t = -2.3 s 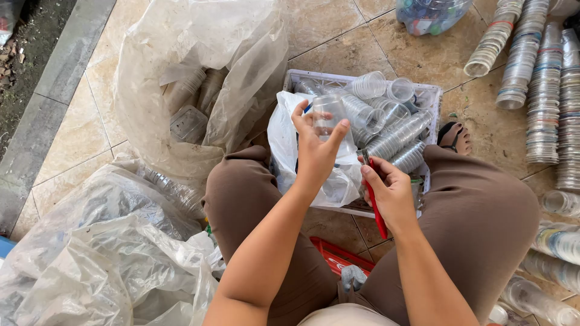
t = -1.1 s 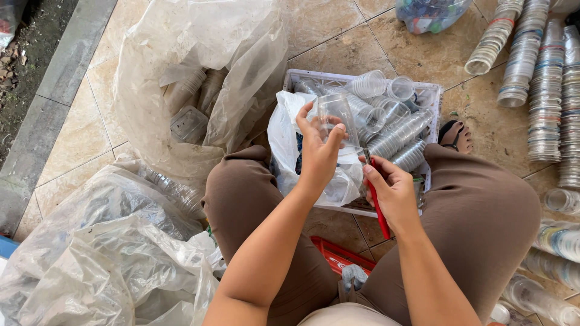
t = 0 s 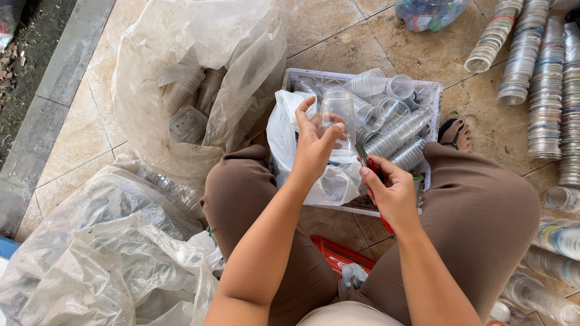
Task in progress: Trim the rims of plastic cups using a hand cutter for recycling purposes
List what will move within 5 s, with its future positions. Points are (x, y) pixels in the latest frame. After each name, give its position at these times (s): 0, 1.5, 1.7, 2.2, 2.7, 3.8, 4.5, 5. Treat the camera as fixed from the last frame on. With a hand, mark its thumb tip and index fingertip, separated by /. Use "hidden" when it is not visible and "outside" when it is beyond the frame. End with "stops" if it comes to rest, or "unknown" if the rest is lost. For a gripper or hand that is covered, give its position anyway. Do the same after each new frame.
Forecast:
clear plastic cup: (339, 122) (355, 134) (357, 135) (355, 133) (353, 133) (339, 124) stops
red utility knife: (376, 187) (385, 189) (385, 190) (387, 185) (389, 185) (374, 192) stops
left hand: (340, 125)/(313, 100) (354, 137)/(338, 108) (355, 137)/(341, 111) (357, 137)/(337, 106) (355, 136)/(336, 110) (342, 129)/(320, 97) (335, 124)/(315, 99) (336, 124)/(323, 101)
right hand: (366, 170)/(363, 160) (366, 174)/(369, 172) (366, 174)/(370, 172) (364, 175)/(371, 160) (371, 167)/(370, 164) (368, 167)/(362, 164) stops

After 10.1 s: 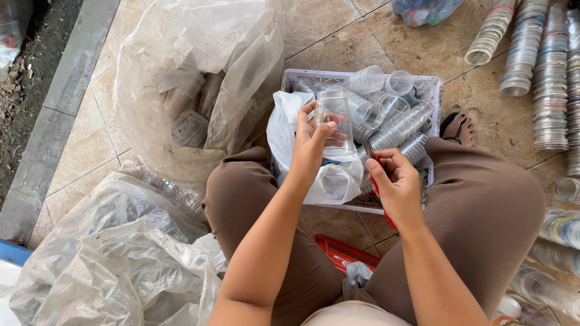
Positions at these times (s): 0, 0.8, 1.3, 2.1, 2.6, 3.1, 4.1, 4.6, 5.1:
clear plastic cup: (334, 121) (334, 122) (333, 121) (346, 133) (316, 114) (338, 128) (314, 113) (335, 124) (337, 125)
red utility knife: (378, 183) (373, 188) (376, 189) (387, 185) (384, 184) (378, 179) (370, 186) (374, 172) (372, 170)
left hand: (331, 123)/(319, 104) (334, 123)/(316, 101) (330, 123)/(313, 100) (335, 127)/(345, 119) (308, 113)/(305, 103) (331, 125)/(332, 114) (304, 113)/(299, 100) (339, 126)/(318, 101) (339, 126)/(319, 101)
right hand: (372, 160)/(370, 158) (366, 162)/(362, 161) (369, 161)/(365, 162) (359, 171)/(366, 164) (369, 159)/(369, 158) (355, 167)/(363, 155) (351, 167)/(350, 171) (360, 160)/(370, 180) (358, 162)/(373, 181)

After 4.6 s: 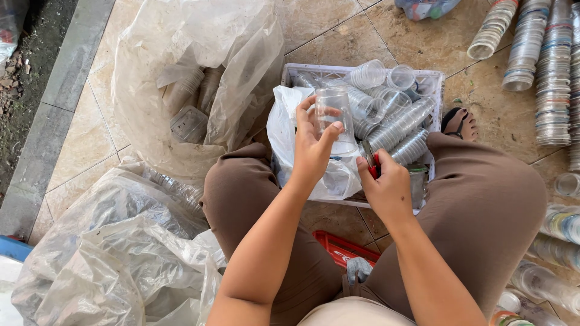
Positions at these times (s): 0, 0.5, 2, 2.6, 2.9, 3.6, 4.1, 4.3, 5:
clear plastic cup: (335, 120) (337, 121) (338, 122) (330, 116) (325, 115) (321, 114) stops
red utility knife: (374, 168) (373, 167) (375, 167) (373, 180) (372, 192) stops
left hand: (339, 122)/(318, 97) (339, 122)/(319, 97) (339, 123)/(318, 96) (319, 115)/(309, 91) (314, 115)/(304, 86) (318, 121)/(301, 84) (317, 120)/(299, 83) (313, 119)/(296, 82) (319, 120)/(298, 82)
right hand: (361, 156)/(371, 177) (359, 158)/(374, 178) (361, 157)/(376, 175) (374, 161)/(363, 156) (364, 173)/(357, 163) (364, 178)/(356, 171) (362, 177)/(352, 174) (367, 174)/(357, 167) (363, 175)/(352, 174)

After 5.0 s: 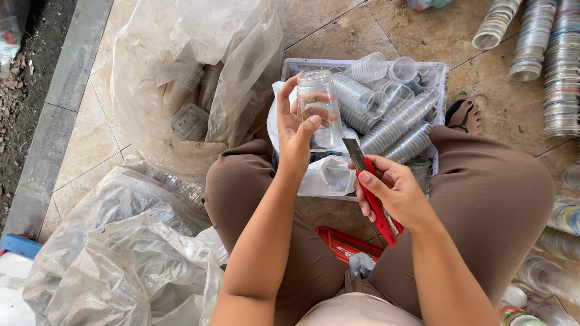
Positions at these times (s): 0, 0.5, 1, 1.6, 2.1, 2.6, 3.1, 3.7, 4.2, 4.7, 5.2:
clear plastic cup: (319, 109) (318, 108) (331, 113) (340, 119) (355, 134) (334, 115) (328, 123) (325, 124) (328, 123) (334, 122) (335, 120)
red utility knife: (372, 192) (374, 193) (376, 191) (388, 176) (388, 171) (381, 182) (377, 188) (377, 190) (378, 191) stops
left hand: (317, 116)/(297, 78) (314, 115)/(296, 76) (328, 120)/(309, 84) (327, 113)/(339, 104) (357, 126)/(350, 117) (338, 120)/(313, 88) (331, 138)/(301, 89) (329, 140)/(299, 90) (335, 139)/(300, 92) (338, 132)/(306, 92) (335, 120)/(305, 91)
right hand: (363, 172)/(353, 171) (364, 176)/(354, 172) (367, 174)/(356, 167) (380, 163)/(376, 149) (367, 164)/(371, 163) (385, 157)/(370, 161) (377, 162)/(363, 175) (375, 166)/(362, 179) (376, 165)/(365, 181) (378, 160)/(373, 181) (379, 156)/(368, 173)

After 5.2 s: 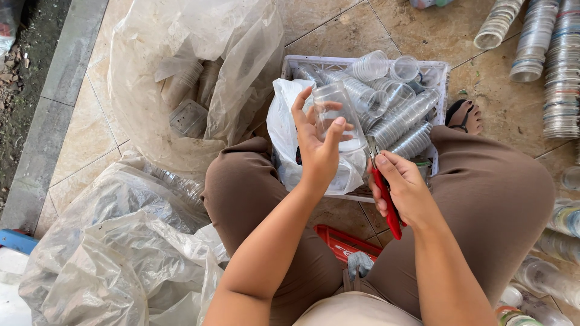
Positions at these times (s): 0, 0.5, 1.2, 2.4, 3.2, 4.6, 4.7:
clear plastic cup: (339, 118) (339, 116) (345, 118) (341, 115) (325, 113) (324, 132) (327, 137)
red utility knife: (383, 188) (384, 191) (387, 190) (392, 173) (391, 163) (388, 167) (386, 167)
left hand: (339, 118)/(308, 89) (336, 113)/(307, 88) (350, 120)/(310, 83) (330, 116)/(312, 95) (351, 116)/(299, 92) (353, 139)/(292, 99) (359, 141)/(292, 103)
right hand: (381, 155)/(370, 172) (379, 158)/(369, 172) (381, 156)/(377, 172) (405, 145)/(378, 145) (377, 158)/(378, 137) (374, 164)/(372, 145) (372, 165)/(370, 147)

